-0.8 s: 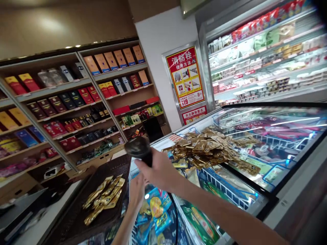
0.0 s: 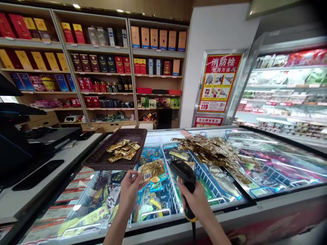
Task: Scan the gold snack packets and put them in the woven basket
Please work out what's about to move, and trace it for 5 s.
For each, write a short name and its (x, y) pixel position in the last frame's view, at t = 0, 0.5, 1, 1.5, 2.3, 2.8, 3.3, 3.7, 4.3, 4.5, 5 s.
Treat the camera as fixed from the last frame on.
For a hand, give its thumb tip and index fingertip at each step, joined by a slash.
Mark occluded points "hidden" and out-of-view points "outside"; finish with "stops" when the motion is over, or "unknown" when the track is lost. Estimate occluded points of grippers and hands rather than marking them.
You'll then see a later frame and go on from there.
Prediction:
black handheld barcode scanner: (184, 175) (184, 183) (181, 187) (180, 186) (166, 171) (167, 177) (204, 170) (220, 170) (241, 169) (239, 171) (231, 170)
gold snack packet: (152, 169) (150, 175) (146, 179) (152, 175) (149, 152) (148, 151) (121, 144) hidden hidden hidden hidden
left hand: (145, 172)/(138, 175) (139, 178)/(144, 185) (148, 180)/(148, 178) (142, 186)/(146, 182) (142, 154)/(143, 149) (141, 155)/(141, 150) (119, 147)/(114, 142) (185, 147)/(186, 148) (205, 151)/(210, 151) (202, 153)/(209, 151) (193, 168)/(189, 165)
right hand: (176, 180)/(179, 186) (176, 188)/(176, 194) (174, 193)/(175, 199) (173, 192)/(175, 199) (159, 180)/(162, 188) (160, 186)/(161, 192) (196, 174)/(192, 181) (212, 171)/(205, 178) (234, 170)/(230, 182) (233, 173)/(224, 180) (223, 174)/(216, 180)

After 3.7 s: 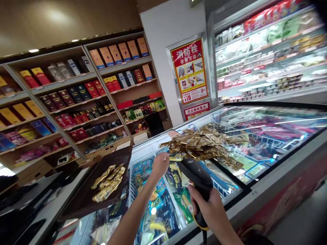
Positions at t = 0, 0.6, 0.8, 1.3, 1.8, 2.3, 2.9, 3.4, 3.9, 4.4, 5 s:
black handheld barcode scanner: (197, 177) (223, 163) (221, 167) (207, 173) (195, 198) (173, 211) (146, 197) (140, 189) (140, 194) (155, 194) (174, 182)
gold snack packet: hidden hidden hidden (182, 170) (177, 190) (148, 213) (121, 195) (117, 184) (120, 184) hidden hidden
left hand: (167, 155)/(170, 156) (192, 151)/(197, 148) (190, 153)/(196, 149) (183, 174)/(179, 172) (172, 200)/(171, 197) (132, 222)/(142, 209) (115, 200)/(114, 191) (110, 191)/(111, 188) (112, 191)/(112, 189) unknown
right hand: (187, 184)/(186, 190) (215, 168)/(217, 181) (213, 173)/(211, 182) (197, 183)/(198, 188) (184, 208)/(188, 207) (162, 222)/(169, 227) (135, 216)/(145, 216) (133, 205)/(141, 209) (134, 209)/(141, 213) (150, 210)/(155, 211) (170, 196)/(175, 201)

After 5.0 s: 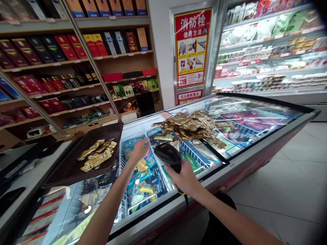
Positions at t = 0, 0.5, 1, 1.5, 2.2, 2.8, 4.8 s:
black handheld barcode scanner: (169, 156) (185, 157) (188, 155) (178, 165) (159, 182) (150, 175) hidden
gold snack packet: hidden hidden (174, 117) (151, 128) (130, 176) (120, 150) hidden
left hand: (149, 143)/(151, 140) (175, 126)/(182, 119) (174, 119)/(173, 120) (150, 130)/(147, 129) (122, 174)/(125, 173) (112, 154)/(115, 147) (180, 132)/(179, 127)
right hand: (165, 167)/(169, 172) (184, 164)/(184, 166) (184, 162)/(186, 167) unknown

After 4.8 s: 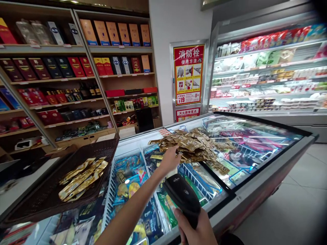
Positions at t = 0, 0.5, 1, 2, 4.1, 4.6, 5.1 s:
black handheld barcode scanner: hidden (199, 195) (194, 201) outside hidden hidden (172, 229)
gold snack packet: hidden (193, 147) (166, 150) (94, 201) hidden hidden hidden
gold snack packet: hidden hidden hidden hidden hidden (184, 156) (146, 171)
left hand: (179, 154)/(178, 147) (194, 151)/(194, 147) (164, 154)/(153, 147) (82, 214)/(78, 207) (187, 151)/(189, 151) (182, 156)/(182, 159) (137, 177)/(136, 171)

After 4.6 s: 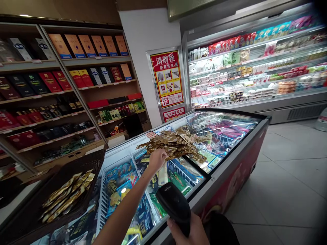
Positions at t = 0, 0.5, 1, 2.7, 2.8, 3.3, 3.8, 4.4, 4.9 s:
black handheld barcode scanner: hidden (153, 217) (131, 231) (119, 221) (118, 229) (155, 205) (184, 195) (162, 217) (148, 221)
gold snack packet: (168, 154) (128, 174) (99, 210) (55, 197) (63, 204) hidden hidden hidden hidden
gold snack packet: hidden hidden hidden hidden hidden hidden hidden (128, 188) (114, 204)
left hand: (166, 155)/(166, 157) (120, 181)/(120, 176) (78, 227)/(91, 219) (41, 207)/(46, 203) (46, 209)/(54, 206) (138, 168)/(143, 166) (162, 161)/(166, 156) (123, 190)/(126, 189) (105, 210)/(107, 212)

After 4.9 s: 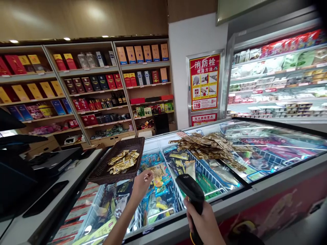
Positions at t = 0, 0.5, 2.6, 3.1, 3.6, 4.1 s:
black handheld barcode scanner: (191, 190) (178, 172) hidden hidden (202, 190) (190, 182)
gold snack packet: (157, 174) (150, 159) hidden hidden hidden hidden
gold snack packet: hidden hidden hidden (189, 163) (168, 178) (153, 161)
left hand: (152, 175)/(152, 178) (145, 164)/(141, 159) (205, 159)/(206, 157) (179, 167)/(181, 168) (160, 172)/(159, 173) (148, 162)/(145, 160)
right hand: (183, 198)/(184, 207) (171, 181)/(174, 189) unknown

